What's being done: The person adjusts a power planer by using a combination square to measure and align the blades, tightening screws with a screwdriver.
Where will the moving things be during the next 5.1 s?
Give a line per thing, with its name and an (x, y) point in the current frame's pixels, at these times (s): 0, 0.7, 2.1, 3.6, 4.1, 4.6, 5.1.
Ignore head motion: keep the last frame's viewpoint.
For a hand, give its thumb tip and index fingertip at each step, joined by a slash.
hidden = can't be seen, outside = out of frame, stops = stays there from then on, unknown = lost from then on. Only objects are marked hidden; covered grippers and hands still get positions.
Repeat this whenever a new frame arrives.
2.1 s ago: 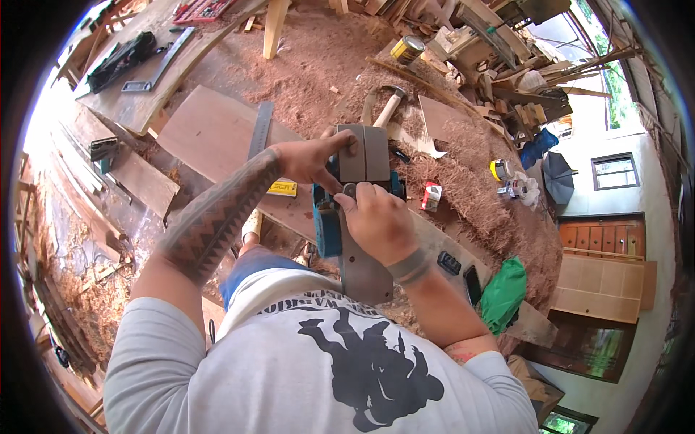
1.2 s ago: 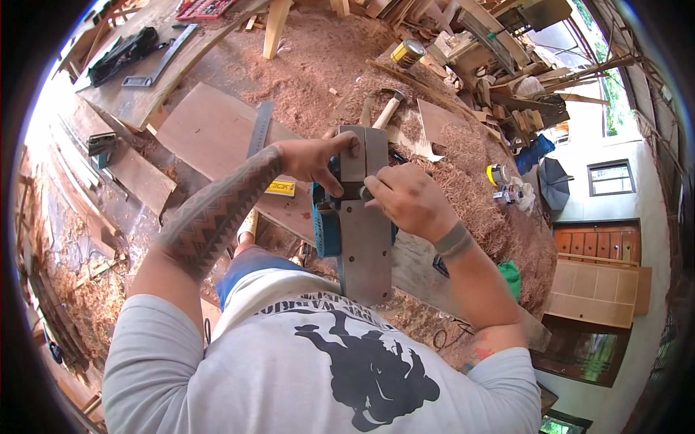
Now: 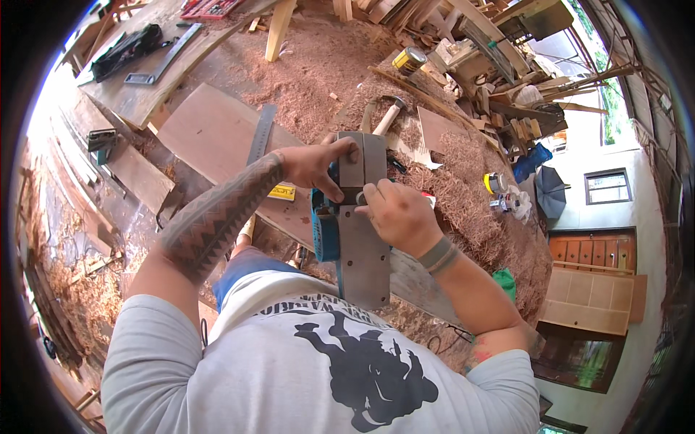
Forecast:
metal ratchet wrench: (364, 199) (423, 183) (410, 181) (384, 200) stops
right hand: (362, 211)/(375, 199) (422, 170)/(429, 169) (403, 191)/(410, 186) (375, 204)/(389, 199) (380, 212)/(391, 194) (384, 214)/(387, 195) (383, 215)/(392, 199)

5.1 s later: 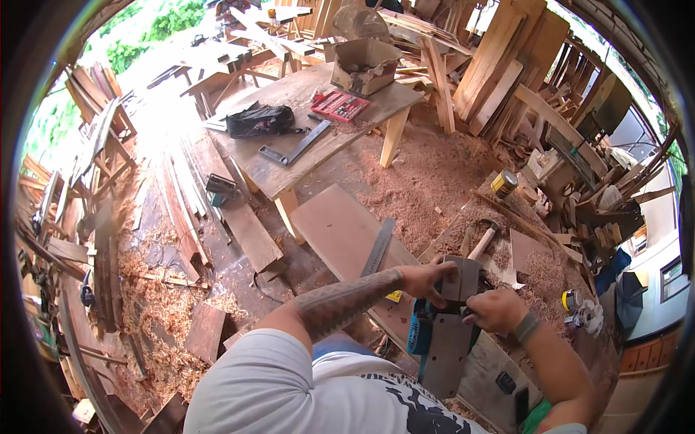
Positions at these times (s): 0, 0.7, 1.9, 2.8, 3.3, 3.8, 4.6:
left hand: (439, 309)/(452, 280) (432, 306)/(443, 279) (447, 317)/(448, 278) (455, 318)/(450, 286) (448, 313)/(444, 282) (453, 321)/(446, 285) (445, 314)/(440, 290)
right hand: (467, 323)/(476, 311) (451, 316)/(466, 316) (461, 326)/(470, 311) (468, 328)/(476, 313) (456, 326)/(469, 315) (465, 328)/(472, 312) (449, 318)/(467, 315)

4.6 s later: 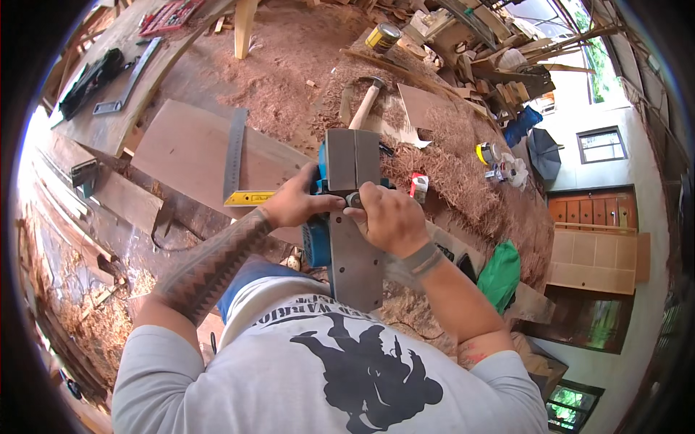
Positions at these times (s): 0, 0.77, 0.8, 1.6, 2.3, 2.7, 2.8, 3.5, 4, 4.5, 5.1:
blue power planer with metal sole: (347, 222) (340, 223) (341, 221) (337, 218) (356, 214) (350, 209) (347, 210) (354, 213) (364, 212) stops
metal ratchet wrench: (356, 201) (369, 198) (374, 192) (403, 224) hidden hidden hidden hidden hidden hidden hidden
steel square with yellow handle: (232, 169) (232, 169) (232, 169) (232, 169) (232, 169) (233, 163) (227, 170) (290, 195) (343, 203) (357, 210) (361, 209)
left hand: (341, 204)/(327, 173) (333, 202)/(318, 177) (332, 200)/(318, 176) (315, 206)/(316, 164) (326, 195)/(332, 161) (237, 220)/(240, 191) (234, 220)/(237, 198) (265, 212)/(270, 203) (331, 267)/(336, 252) (346, 270)/(346, 255) (346, 274)/(347, 258)
right hand: (348, 209)/(370, 198) (362, 206)/(375, 196) (366, 203)/(377, 194) (400, 224)/(413, 212) (381, 200)/(390, 186) (389, 179)/(392, 178) (387, 186)/(389, 177) (389, 204)/(393, 187) (394, 203)/(396, 188) (388, 204)/(388, 199) (385, 202)/(386, 199)

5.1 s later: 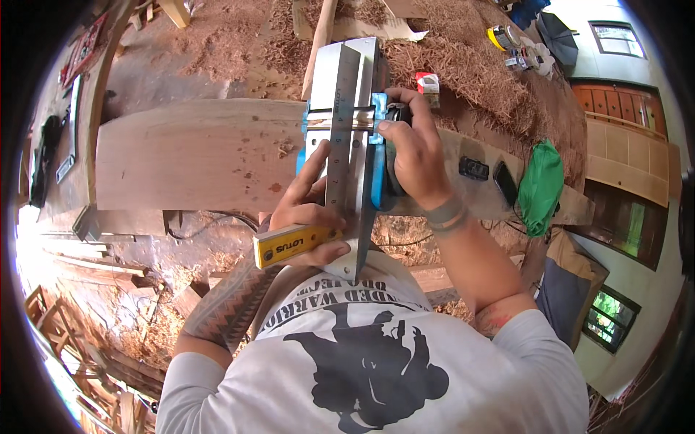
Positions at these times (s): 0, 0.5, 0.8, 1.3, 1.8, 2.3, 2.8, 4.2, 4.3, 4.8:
blue power planer with metal sole: (353, 146) (350, 147) (349, 146) (346, 149) (344, 150) (345, 151) (344, 150) (345, 150) (345, 150) (339, 153)
steel square with yellow handle: (338, 163) (350, 168) (348, 172) (349, 180) (349, 182) (349, 179) (347, 179) (345, 177) (344, 177) (299, 157)
left hand: (346, 248)/(344, 224) (352, 256)/(346, 228) (356, 254)/(345, 230) (346, 256)/(341, 237) (343, 263)/(339, 241) (343, 264)/(337, 241) (337, 259)/(338, 242) (338, 257)/(339, 238) (335, 259)/(337, 238) (324, 222)/(319, 197)
right hand: (378, 131)/(379, 126) (373, 134)/(381, 133) (372, 135)/(379, 133) (371, 137)/(375, 126) (370, 136)/(374, 124) (375, 131)/(385, 102) stops

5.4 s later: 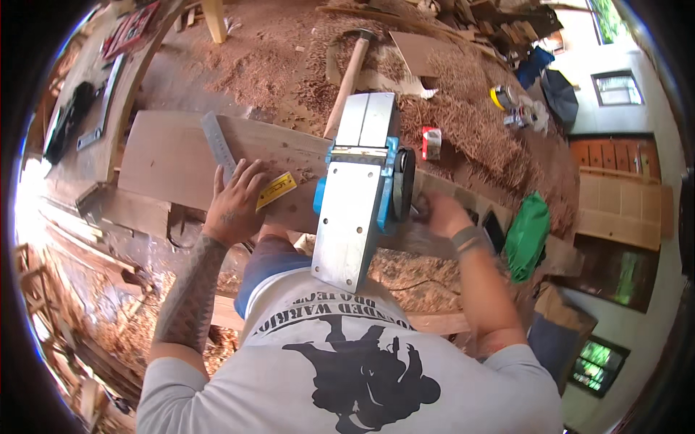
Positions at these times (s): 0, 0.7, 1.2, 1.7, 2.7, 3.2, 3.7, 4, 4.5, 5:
blue power planer with metal sole: (357, 189) (375, 185) (382, 183) (383, 181) (380, 178) (380, 178) (378, 179) (378, 180) (372, 185) (368, 187)
metal ratchet wrench: (419, 210) (472, 136) (361, 120) (348, 121) (357, 109) (372, 119) (365, 117) (354, 109) (414, 111) (416, 123)
steel square with yellow handle: (225, 157) (235, 175) stops
left hand: (260, 208)/(264, 178) (368, 198)/(345, 144) (391, 220)/(364, 159) (390, 225)/(367, 156) (389, 226)/(368, 157) (388, 229)/(372, 157) (388, 227)/(372, 157) (389, 226)/(372, 156) (349, 172)/(334, 151) (345, 172)/(343, 153)
right hand: (415, 210)/(422, 196) (492, 114)/(481, 114) (363, 124)/(369, 117) (353, 126)/(368, 123) (360, 119)/(370, 117) (375, 126)/(383, 121) (371, 125)/(380, 123) (359, 117)/(371, 114) (409, 130)/(423, 138) (393, 151)/(414, 150)

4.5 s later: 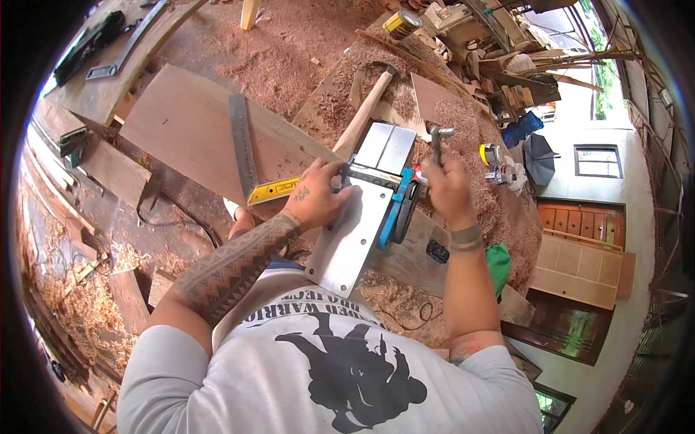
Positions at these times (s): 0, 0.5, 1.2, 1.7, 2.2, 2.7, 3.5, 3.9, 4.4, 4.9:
blue power planer with metal sole: (365, 206) (362, 207) (362, 206) (358, 204) (358, 204) (358, 204) (340, 200) (362, 199) stops
metal ratchet wrench: (437, 151) (428, 160) (428, 162) (431, 188) (399, 235) (401, 248) stops
steel square with yellow handle: (244, 162) (244, 162) (244, 162) (239, 142) (236, 136) (232, 156) (272, 187) (273, 188) stops
left hand: (353, 189)/(341, 167) (349, 188)/(347, 170) (344, 195)/(338, 166) (276, 203)/(276, 162) (271, 190)/(273, 162) (266, 213)/(268, 187) (280, 197)/(283, 174) (329, 206)/(339, 186) (351, 221)/(358, 208) (317, 196)/(316, 192)
right hand: (419, 164)/(427, 174) (397, 179)/(414, 182) (397, 177)/(414, 181) (421, 187)/(419, 200) (394, 238)/(400, 235) (413, 204)/(413, 202) (374, 158)/(381, 151) (454, 255)/(455, 243) outside (331, 362)/(353, 339)

